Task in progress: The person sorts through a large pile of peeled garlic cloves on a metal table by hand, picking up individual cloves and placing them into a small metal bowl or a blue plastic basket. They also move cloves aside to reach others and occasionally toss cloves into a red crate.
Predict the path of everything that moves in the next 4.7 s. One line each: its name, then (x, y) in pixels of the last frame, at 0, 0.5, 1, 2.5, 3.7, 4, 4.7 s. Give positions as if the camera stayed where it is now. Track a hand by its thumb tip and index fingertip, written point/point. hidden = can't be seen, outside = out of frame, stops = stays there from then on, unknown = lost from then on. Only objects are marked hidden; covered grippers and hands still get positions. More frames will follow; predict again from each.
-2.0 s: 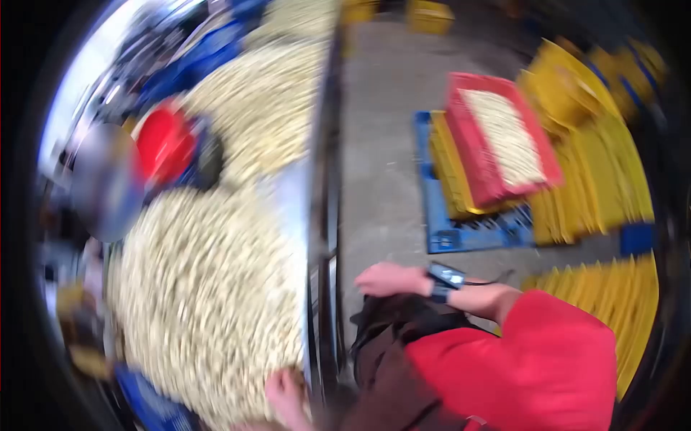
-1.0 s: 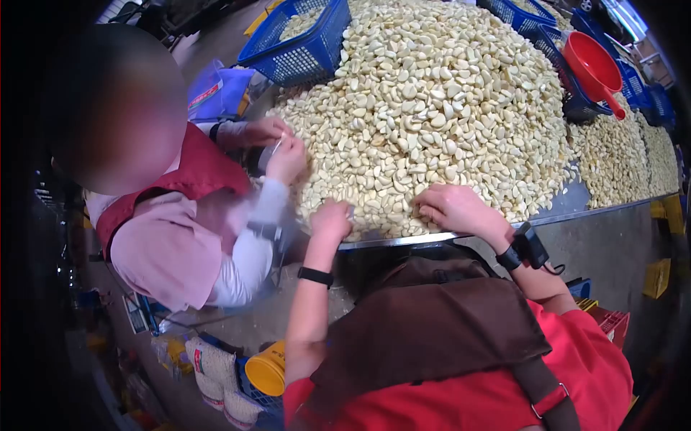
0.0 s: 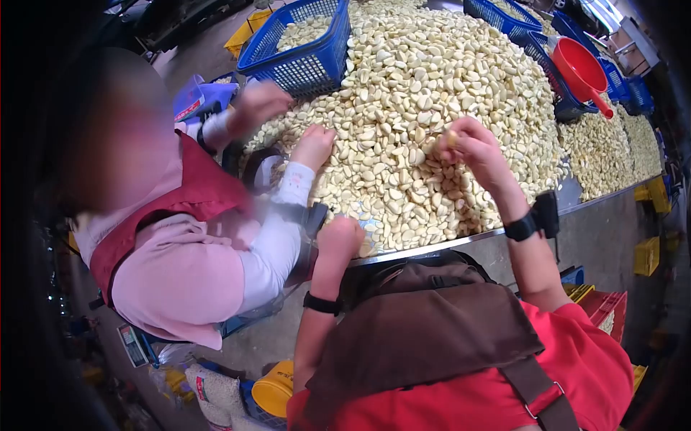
handful of peeled garlic cloves: (451, 139) hidden hidden (407, 208) hidden hidden hidden
left hand: (357, 234)/(355, 230) (361, 200)/(359, 197) (366, 201)/(358, 194) (342, 193)/(342, 195) (415, 214)/(416, 208) (429, 218)/(425, 205) (353, 226)/(360, 221)
right hand: (454, 135)/(449, 135) (444, 204)/(436, 201) (455, 215)/(447, 216) (397, 183)/(392, 197) (425, 217)/(433, 218) (442, 202)/(445, 220) (513, 261)/(518, 260)

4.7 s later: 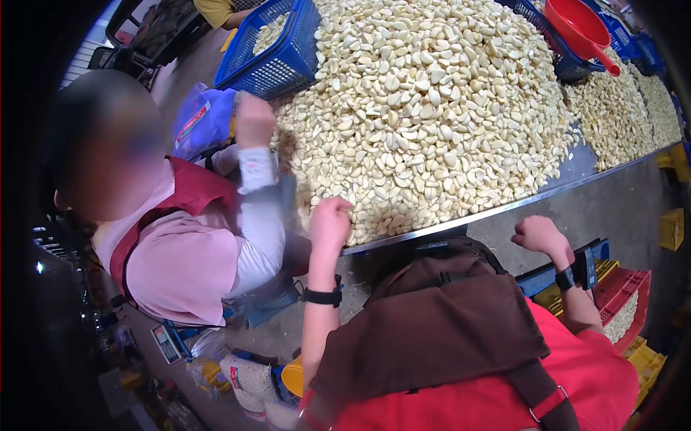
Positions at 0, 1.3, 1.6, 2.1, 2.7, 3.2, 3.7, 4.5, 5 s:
handful of peeled garlic cloves: hidden (421, 204) (420, 210) (433, 214) (428, 211) (441, 208) (448, 206) (448, 206) (436, 209)
left hand: (340, 213)/(348, 208) (354, 208)/(351, 204) (358, 220)/(354, 215) (346, 169)/(341, 165) (357, 186)/(357, 184) (352, 201)/(351, 189) (361, 215)/(362, 202) (326, 198)/(327, 192) (349, 188)/(354, 176)
right hand: (518, 241)/(524, 239) (418, 180)/(406, 195) (407, 197)/(401, 199) (419, 199)/(410, 200) (419, 186)/(412, 199) (433, 184)/(428, 199) (436, 188)/(426, 194) (436, 188)/(428, 195) (418, 189)/(410, 195)

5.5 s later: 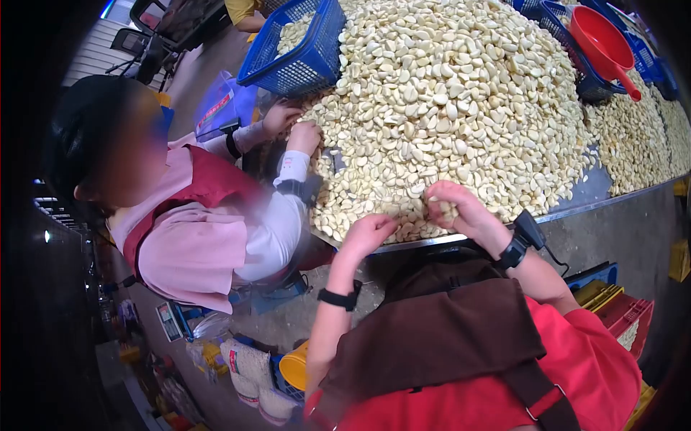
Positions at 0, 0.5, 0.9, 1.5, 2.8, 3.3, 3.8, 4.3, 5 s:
handful of peeled garlic cloves: (446, 210) (464, 205) (459, 203) hidden hidden hidden hidden hidden hidden
left hand: (393, 224)/(392, 220) (383, 210)/(378, 188) (414, 196)/(410, 183) (396, 218)/(394, 214) (345, 222)/(344, 216) (356, 220)/(353, 211) (375, 211)/(369, 204) (386, 194)/(382, 188) (374, 187)/(379, 189)
right hand: (436, 187)/(430, 196) (462, 183)/(451, 192) (447, 187)/(441, 187) (409, 197)/(410, 191) (437, 197)/(434, 202) (386, 180)/(387, 179) (408, 165)/(412, 166) (404, 189)/(401, 182) (379, 192)/(392, 189)

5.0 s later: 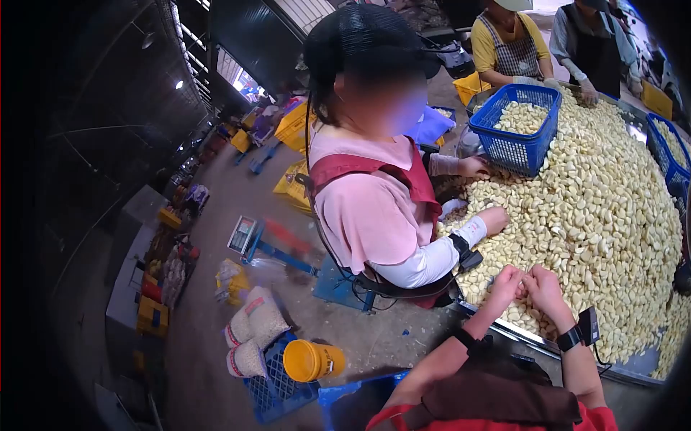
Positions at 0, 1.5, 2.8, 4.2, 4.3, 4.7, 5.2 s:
handful of peeled garlic cloves: hidden hidden hidden hidden hidden (560, 316) (621, 358)
peeled garlic clove: hidden hidden hidden hidden (511, 249) (569, 289) (629, 349)
left hand: (521, 271)/(522, 275) (475, 279)/(471, 274) (473, 280)/(470, 273) (507, 252)/(505, 246) (509, 253)/(506, 249) (569, 294)/(570, 284) (627, 352)/(633, 343)
right hand: (526, 275)/(533, 280) (568, 357)/(572, 359) (517, 283)/(519, 284) (568, 351)/(573, 350) (566, 328)/(563, 333) (571, 299)/(557, 296) (634, 353)/(632, 344)

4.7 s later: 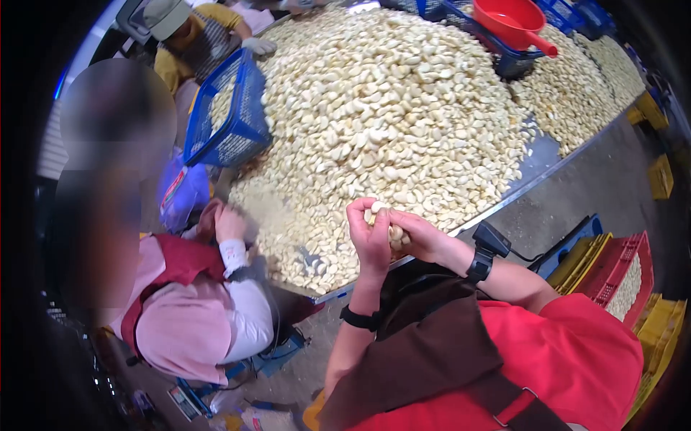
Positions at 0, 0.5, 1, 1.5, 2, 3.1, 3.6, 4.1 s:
handful of peeled garlic cloves: (396, 235) (511, 187) hidden hidden hidden hidden hidden hidden
peeled garlic clove: (377, 208) (509, 181) hidden hidden hidden hidden hidden hidden
left hand: (382, 212)/(373, 203) (510, 185)/(508, 173) (515, 69)/(514, 69) (541, 92)/(536, 85) (353, 266)/(348, 262) (371, 259)/(376, 248) (316, 247)/(316, 248) (318, 265)/(321, 257)
right hand: (390, 212)/(375, 223) (520, 170)/(509, 168) (541, 157)/(542, 167) (549, 154)/(549, 165) (540, 150)/(544, 160) (392, 242)/(391, 238) (390, 240)/(389, 241) (349, 221)/(350, 219)

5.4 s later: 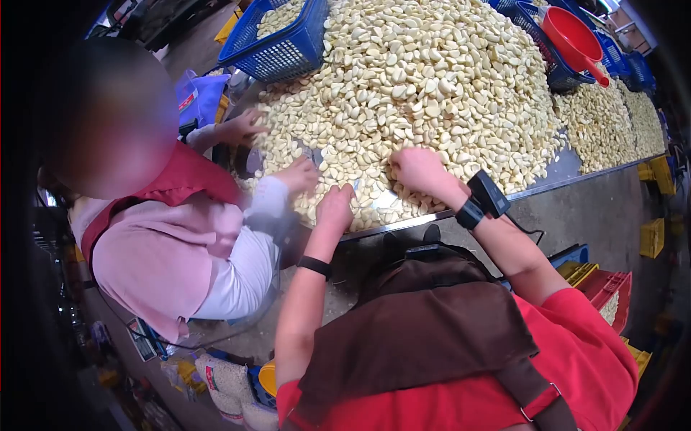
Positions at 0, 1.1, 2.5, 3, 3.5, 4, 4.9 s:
peeled garlic clove: hidden hidden hidden hidden hidden (382, 170) (403, 177)
left hand: (345, 202)/(350, 197) (335, 199)/(336, 198) (321, 194)/(315, 181) (335, 208)/(329, 199) (340, 209)/(339, 201) (397, 179)/(378, 176) (412, 184)/(405, 191)
right hand: (399, 170)/(398, 168) (369, 171)/(369, 171) (361, 211)/(349, 193) (389, 204)/(391, 203) (380, 126)/(381, 124) (380, 157)/(379, 162) (404, 169)/(403, 176)

